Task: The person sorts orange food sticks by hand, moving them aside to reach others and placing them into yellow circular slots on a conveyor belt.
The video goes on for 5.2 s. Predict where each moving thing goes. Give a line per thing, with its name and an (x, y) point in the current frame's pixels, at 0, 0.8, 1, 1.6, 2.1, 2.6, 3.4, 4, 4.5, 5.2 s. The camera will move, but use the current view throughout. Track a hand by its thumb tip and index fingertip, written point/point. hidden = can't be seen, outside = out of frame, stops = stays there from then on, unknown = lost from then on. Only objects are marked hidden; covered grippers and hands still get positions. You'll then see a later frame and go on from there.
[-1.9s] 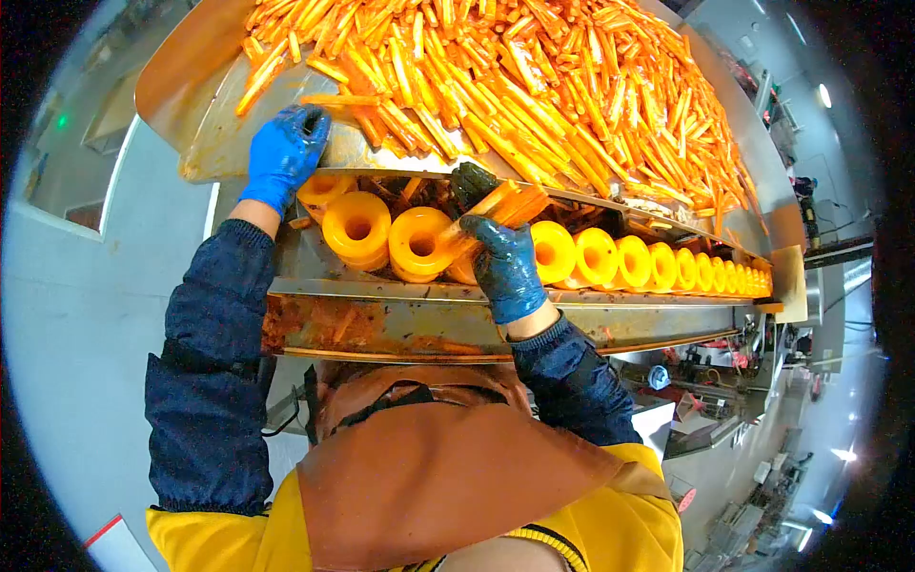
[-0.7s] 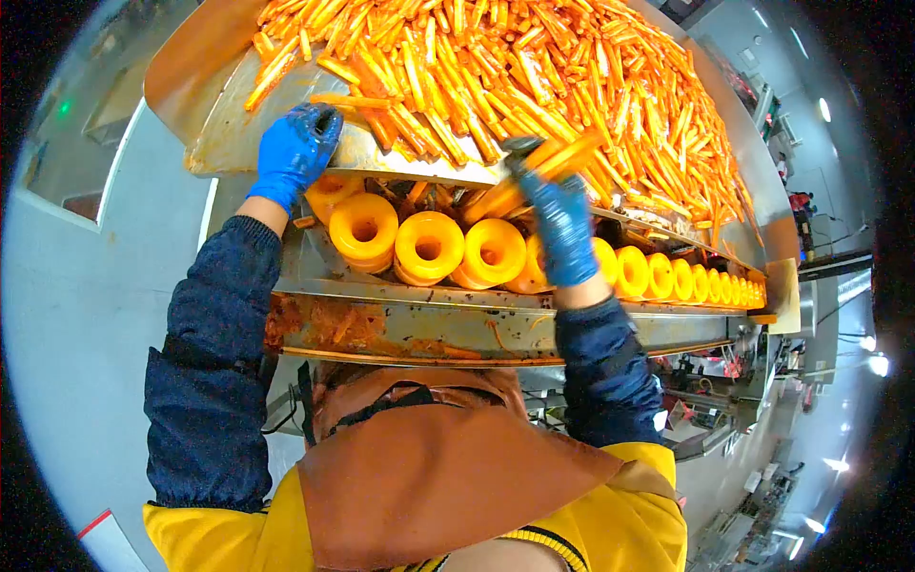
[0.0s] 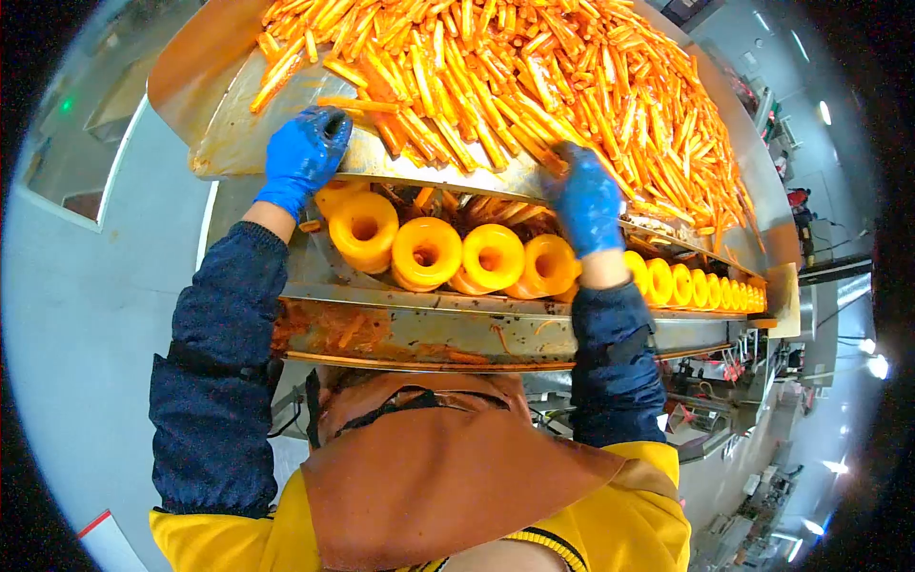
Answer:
bunch of orange food sticks: (550, 152) (576, 148) (589, 166) (513, 218) (491, 211) (500, 200) hidden hidden hidden hidden
bunch of orange food sticks: hidden hidden hidden hidden hidden hidden (542, 153) (485, 235) (484, 233) (525, 257)
right hand: (530, 178)/(548, 155) (560, 135)/(569, 132) (577, 156)/(574, 144) (486, 215)/(491, 191) (450, 197)/(452, 175) (439, 200)/(442, 199) (526, 149)/(544, 143) (468, 220)/(471, 220) (464, 229)/(468, 224) (499, 254)/(506, 236)

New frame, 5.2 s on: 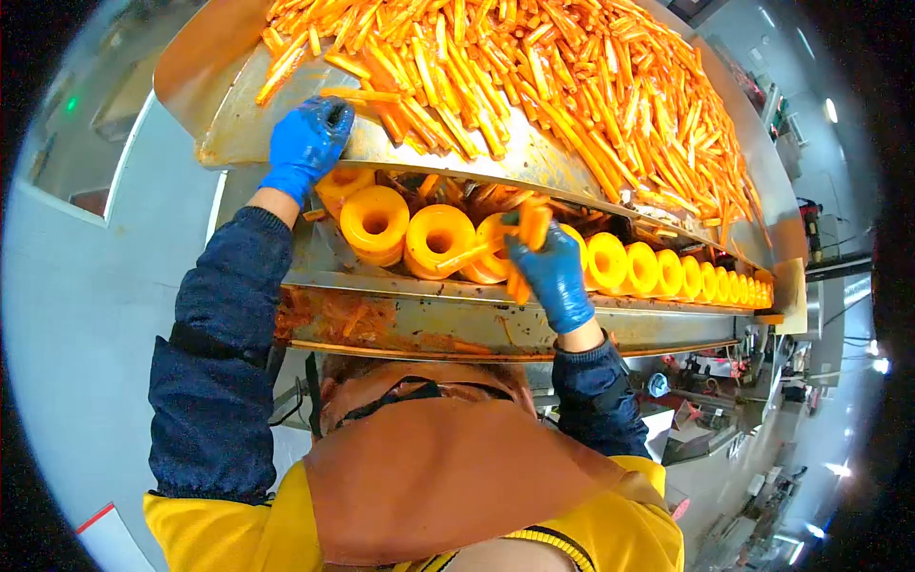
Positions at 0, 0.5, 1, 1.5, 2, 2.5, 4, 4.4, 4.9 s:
bunch of orange food sticks: (528, 243) (583, 273) (580, 233) hidden hidden hidden hidden hidden hidden
bunch of orange food sticks: hidden hidden (462, 115) (437, 151) (402, 201) hidden hidden hidden hidden
orange food stick: hidden hidden hidden hidden (644, 179) (412, 210) hidden hidden hidden
bunch of orange food sticks: hidden hidden hidden hidden hidden hidden (409, 96) (389, 48) (309, 155)
bunch of orange food sticks: hidden hidden hidden hidden hidden hidden hidden (528, 124) (597, 125)
left hand: (350, 111)/(342, 107) (358, 113)/(358, 97) (457, 109)/(475, 101) (448, 147)/(453, 135) (437, 208)/(443, 191) (340, 134)/(348, 116) (389, 89)/(400, 83) (402, 58)/(390, 49) (311, 120)/(332, 116)
right hand: (501, 240)/(509, 222) (578, 252)/(577, 243) (550, 212)/(562, 182) (586, 156)/(595, 148) (632, 166)/(631, 167) (422, 221)/(434, 201) (473, 112)/(485, 103) (532, 150)/(539, 135) (598, 133)/(603, 122)

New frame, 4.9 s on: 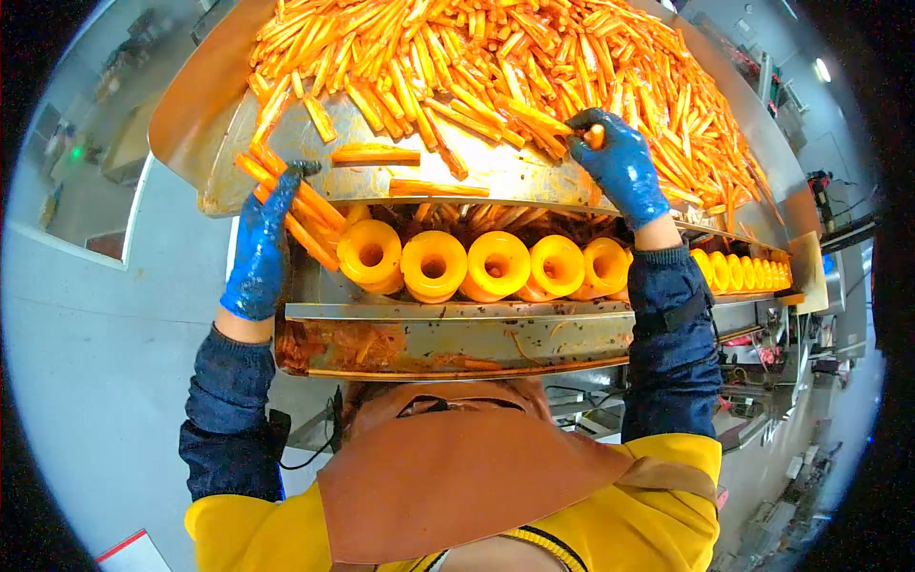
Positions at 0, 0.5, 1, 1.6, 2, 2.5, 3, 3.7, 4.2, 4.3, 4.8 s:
bunch of orange food sticks: (293, 204) (317, 237) (316, 254) (335, 251) (314, 245) (299, 221) hidden hidden hidden hidden hidden
bunch of orange food sticks: (572, 132) (519, 252) (500, 253) (440, 259) (448, 240) hidden hidden hidden hidden hidden hidden
small bunch of orange food sticks: (376, 156) (376, 156) (376, 156) (376, 156) (376, 156) (376, 156) (378, 155) (327, 177) (322, 205) (335, 218) hidden
left hand: (288, 174)/(310, 164) (320, 217)/(336, 209) (319, 233)/(332, 223) (358, 250)/(362, 225) (341, 231)/(340, 208) (311, 199)/(312, 180) (439, 207)/(442, 180) (347, 188)/(342, 153) (333, 213)/(329, 195) (343, 222)/(337, 197) (336, 114)/(335, 98)
right hand: (573, 140)/(578, 127) (537, 253)/(532, 246) (503, 230)/(501, 216) (422, 276)/(425, 239) (425, 264)/(437, 244) (548, 177)/(554, 167) (554, 164)/(563, 160) stops

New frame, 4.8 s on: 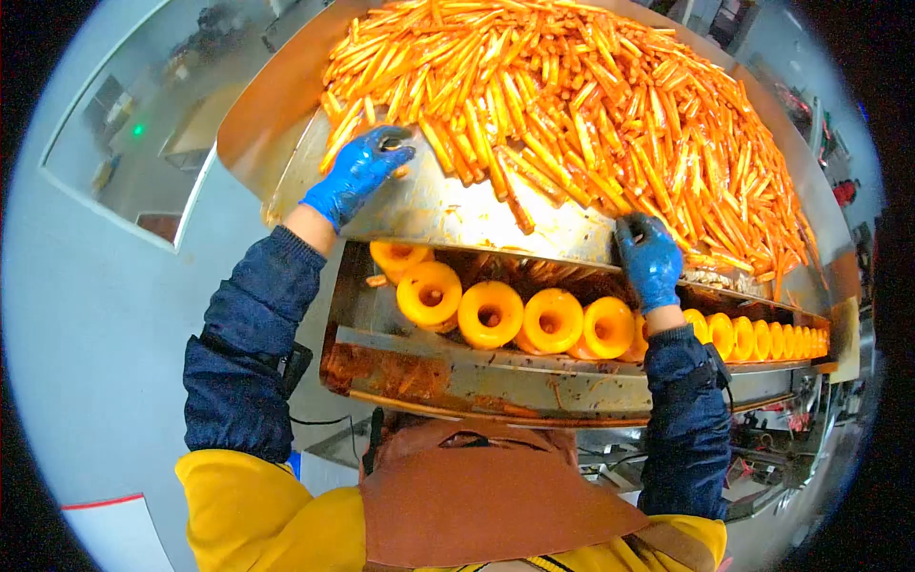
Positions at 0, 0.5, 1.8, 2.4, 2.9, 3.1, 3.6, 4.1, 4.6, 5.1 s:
bunch of orange food sticks: hidden hidden hidden (681, 219) (714, 237) (731, 240) (704, 325) (615, 300) (595, 293) hidden
orange food stick: hidden hidden hidden hidden (575, 211) (552, 237) hidden hidden hidden hidden
left hand: (410, 152)/(409, 134) (473, 54)/(453, 34) (478, 84)/(470, 59) (493, 226)/(518, 192) (572, 224)/(577, 205) (567, 253)/(567, 231) (519, 270)/(531, 245) (430, 198)/(431, 179) (434, 202)/(433, 185) (484, 230)/(501, 214)
right hand: (621, 222)/(630, 222) (681, 156)/(682, 148) (655, 126)/(661, 107) (673, 193)/(674, 195) (709, 215)/(710, 210) (733, 217)/(734, 209) (689, 319)/(691, 322) (577, 302)/(580, 281) (568, 295)/(573, 291) (561, 248)/(569, 230)

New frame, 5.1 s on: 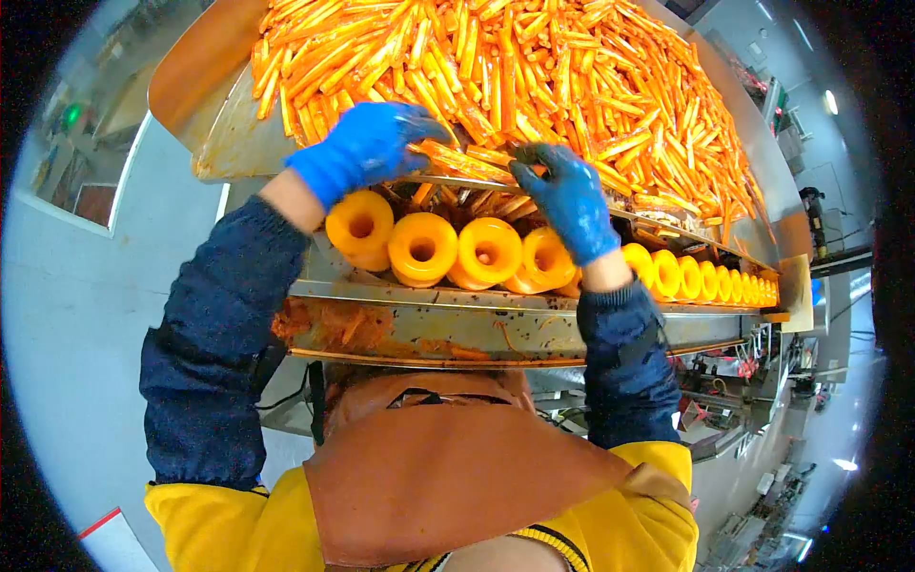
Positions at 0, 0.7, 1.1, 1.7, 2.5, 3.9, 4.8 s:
bunch of orange food sticks: (446, 157) (385, 122) hidden hidden hidden hidden hidden
bunch of orange food sticks: (503, 160) (548, 186) (517, 249) (596, 233) hidden hidden hidden
bunch of orange food sticks: hidden hidden hidden hidden (454, 93) (365, 219) (339, 172)
left hand: (424, 156)/(442, 140) (392, 137)/(395, 118) (434, 200)/(446, 167) (365, 154)/(375, 131) (436, 98)/(451, 76) (394, 197)/(388, 177) (360, 177)/(349, 154)
right hand: (506, 171)/(514, 155) (555, 207)/(566, 192) (556, 238)/(555, 232) (576, 231)/(584, 222) (619, 162)/(627, 157) (447, 246)/(467, 204) (469, 226)/(471, 210)

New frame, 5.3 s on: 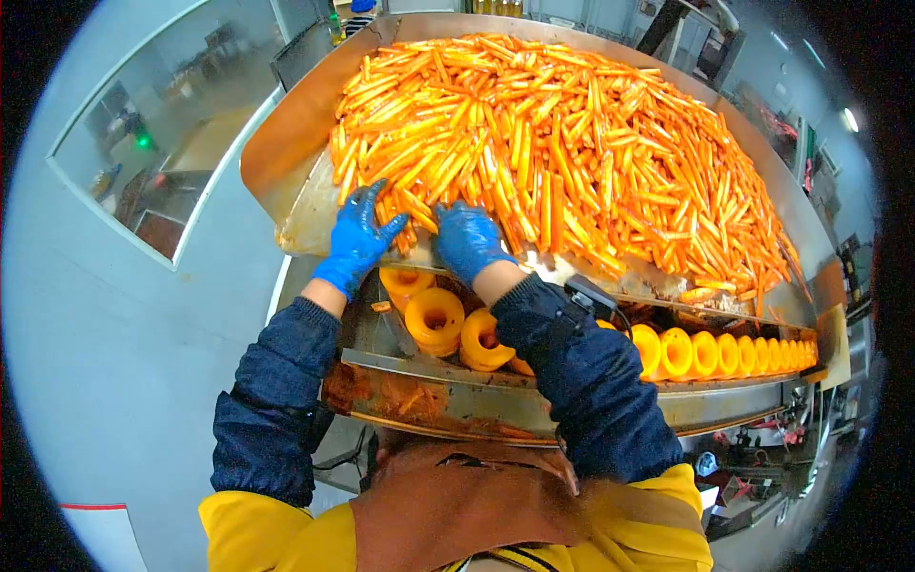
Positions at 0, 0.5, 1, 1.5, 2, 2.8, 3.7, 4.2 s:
bunch of orange food sticks: (425, 214) (576, 240) (541, 275) (566, 266) (580, 346) (535, 296) hidden hidden
bunch of orange food sticks: hidden hidden hidden hidden hidden hidden (568, 219) (616, 228)
left hand: (405, 218)/(385, 182) (421, 226)/(407, 197) (416, 221)/(407, 195) (495, 336)/(500, 319) (449, 304)/(464, 296) (451, 252)/(458, 229) (488, 230)/(465, 207) (429, 226)/(419, 219)
right hand: (435, 234)/(442, 211) (556, 225)/(560, 205) (517, 293)/(515, 283) (550, 294)/(546, 286) (586, 334)/(594, 327) (532, 280)/(522, 270) (571, 247)/(586, 216) (603, 233)/(616, 213)

